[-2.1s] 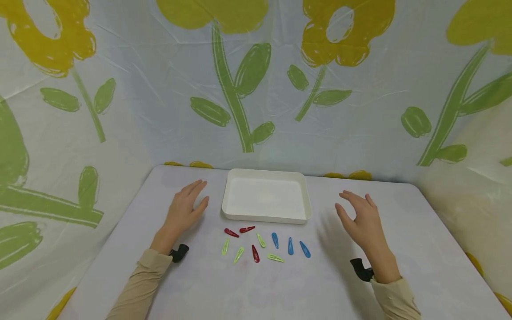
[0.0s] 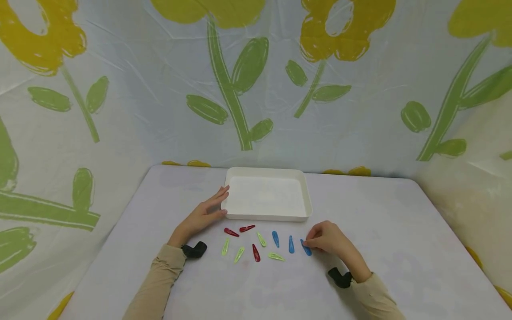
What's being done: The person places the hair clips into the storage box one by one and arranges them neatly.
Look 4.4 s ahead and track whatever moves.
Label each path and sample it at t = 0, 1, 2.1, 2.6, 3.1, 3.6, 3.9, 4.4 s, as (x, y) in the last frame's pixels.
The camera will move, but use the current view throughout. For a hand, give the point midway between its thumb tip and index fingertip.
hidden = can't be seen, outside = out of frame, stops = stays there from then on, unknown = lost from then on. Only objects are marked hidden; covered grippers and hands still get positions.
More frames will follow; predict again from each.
blue hair clip: (306, 248) (306, 248) (304, 244) (301, 242) (300, 239) (300, 232) (297, 226) (294, 216)
right hand: (308, 245) (308, 248) (305, 245) (303, 243) (301, 239) (302, 232) (300, 227) (296, 217)

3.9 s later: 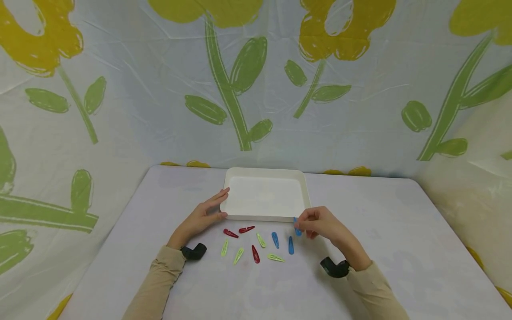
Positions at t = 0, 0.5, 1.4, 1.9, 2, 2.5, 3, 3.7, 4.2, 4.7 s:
blue hair clip: (297, 227) (293, 217) (286, 200) (281, 193) (279, 190) (273, 178) (264, 165) (257, 161) (250, 172) (245, 178)
right hand: (299, 228) (296, 218) (287, 201) (283, 193) (281, 190) (274, 178) (265, 164) (257, 159) (251, 172) (247, 178)

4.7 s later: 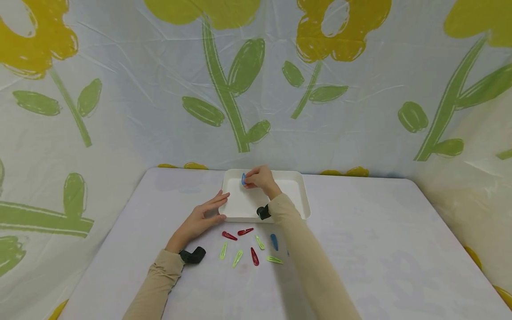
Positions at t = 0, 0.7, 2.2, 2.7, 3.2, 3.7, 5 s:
right hand: (245, 180) (245, 185) (245, 184) (250, 176) (264, 171) (286, 183) (291, 250)

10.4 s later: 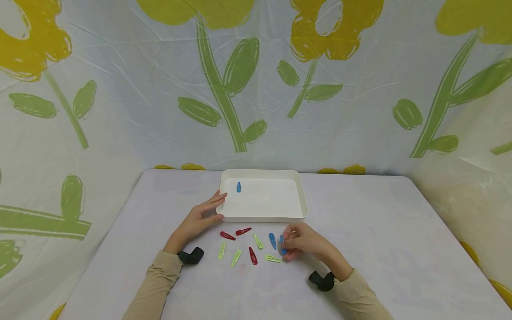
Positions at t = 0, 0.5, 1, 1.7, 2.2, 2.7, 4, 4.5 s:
blue hair clip: (282, 245) (282, 243) (280, 235) (275, 215) (271, 199) (265, 180) (254, 167) (252, 175)
right hand: (283, 245) (283, 243) (281, 236) (277, 214) (273, 198) (267, 181) (254, 168) (253, 175)

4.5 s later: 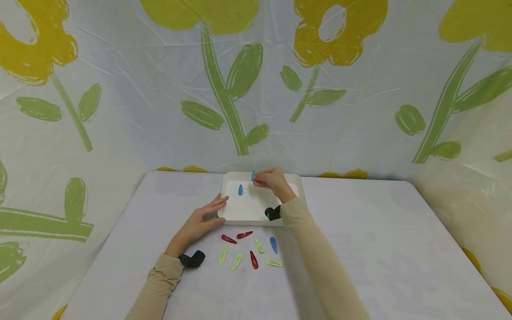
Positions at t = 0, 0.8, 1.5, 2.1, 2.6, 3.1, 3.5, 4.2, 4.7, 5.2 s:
blue hair clip: (254, 178) (253, 188) stops
right hand: (255, 178) (254, 188) (254, 192) (254, 193) (254, 194) (255, 190) (258, 186) (268, 191) (271, 215) (274, 240)

